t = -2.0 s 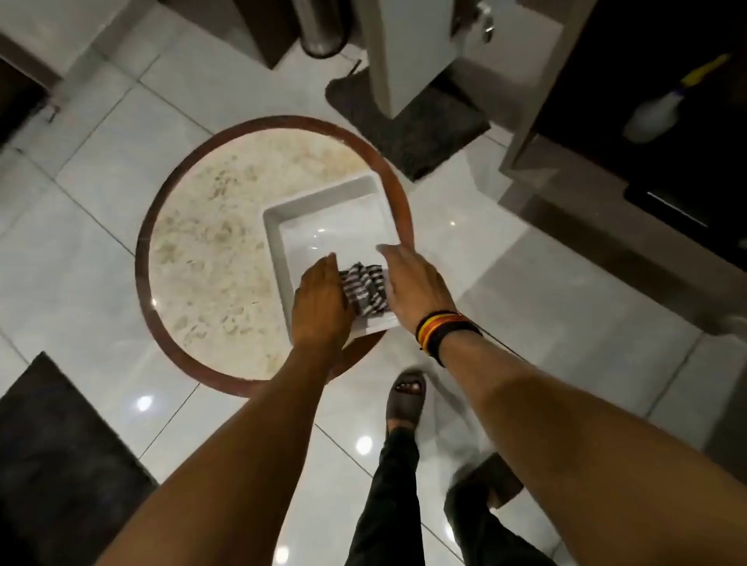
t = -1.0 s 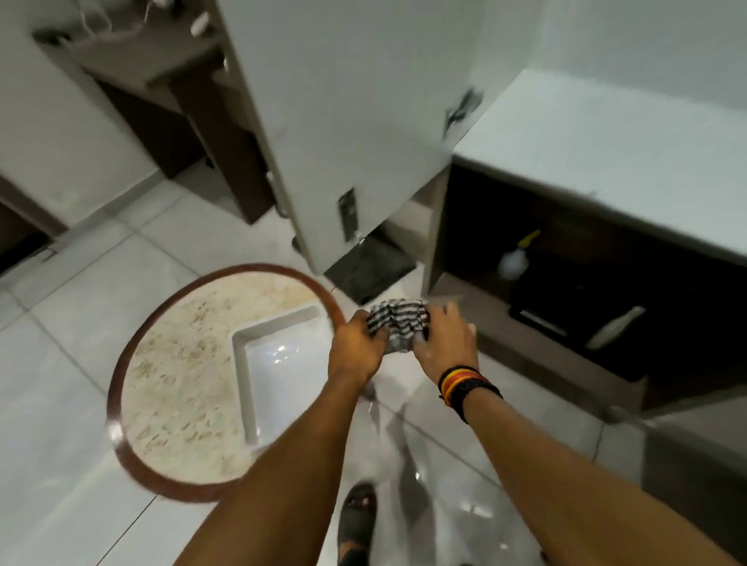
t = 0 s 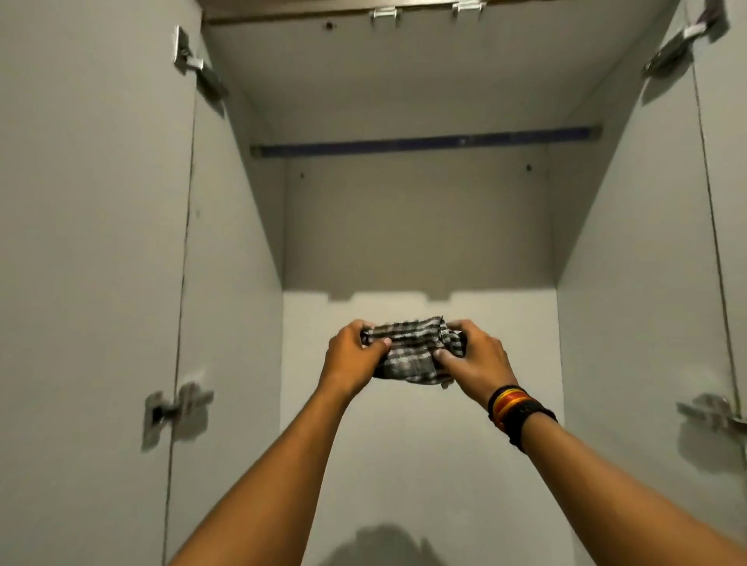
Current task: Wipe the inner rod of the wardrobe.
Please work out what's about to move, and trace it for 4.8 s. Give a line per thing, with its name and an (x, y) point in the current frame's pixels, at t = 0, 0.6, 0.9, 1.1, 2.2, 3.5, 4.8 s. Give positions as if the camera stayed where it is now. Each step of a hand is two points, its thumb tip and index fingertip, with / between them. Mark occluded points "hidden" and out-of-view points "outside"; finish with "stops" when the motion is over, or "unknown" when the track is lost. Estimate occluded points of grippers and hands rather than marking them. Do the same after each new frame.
black-and-white checkered rag: (412, 349) (436, 168) (440, 143) (436, 144) (436, 152) (288, 161) (448, 195)
left hand: (388, 341)/(380, 335) (437, 137)/(435, 128) (427, 100)/(431, 95) (410, 156)/(411, 147) (419, 150)/(417, 113) (267, 178)/(263, 157) (447, 159)/(429, 172)
right hand: (438, 353)/(442, 330) (450, 190)/(443, 159) (451, 158)/(445, 146) (442, 163)/(437, 155) (440, 159)/(441, 148) (489, 167)/(497, 131) (450, 192)/(448, 188)

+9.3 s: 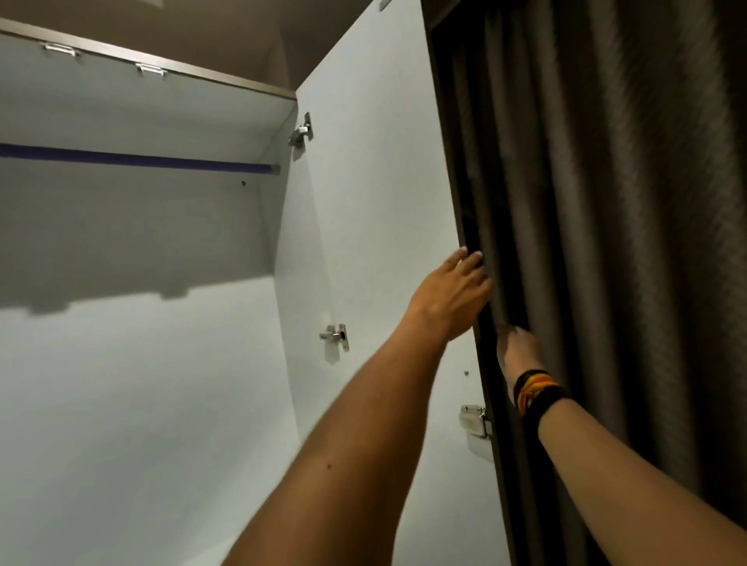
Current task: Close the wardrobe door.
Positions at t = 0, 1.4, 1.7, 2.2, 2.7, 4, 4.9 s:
brown wardrobe door with round keyhole: (391, 268) (264, 285) (261, 286) (260, 286) (261, 329) stops
left hand: (480, 294)/(489, 271) (192, 344)/(190, 342) (180, 347)/(181, 340) (183, 351)/(184, 343) (20, 381)/outside outside (138, 397)/(143, 405)
right hand: (501, 325)/(489, 341) (196, 382)/(182, 400) (181, 379)/(171, 386) (191, 389)/(176, 385) (87, 375)/(49, 327) outside (151, 349)/(111, 315)

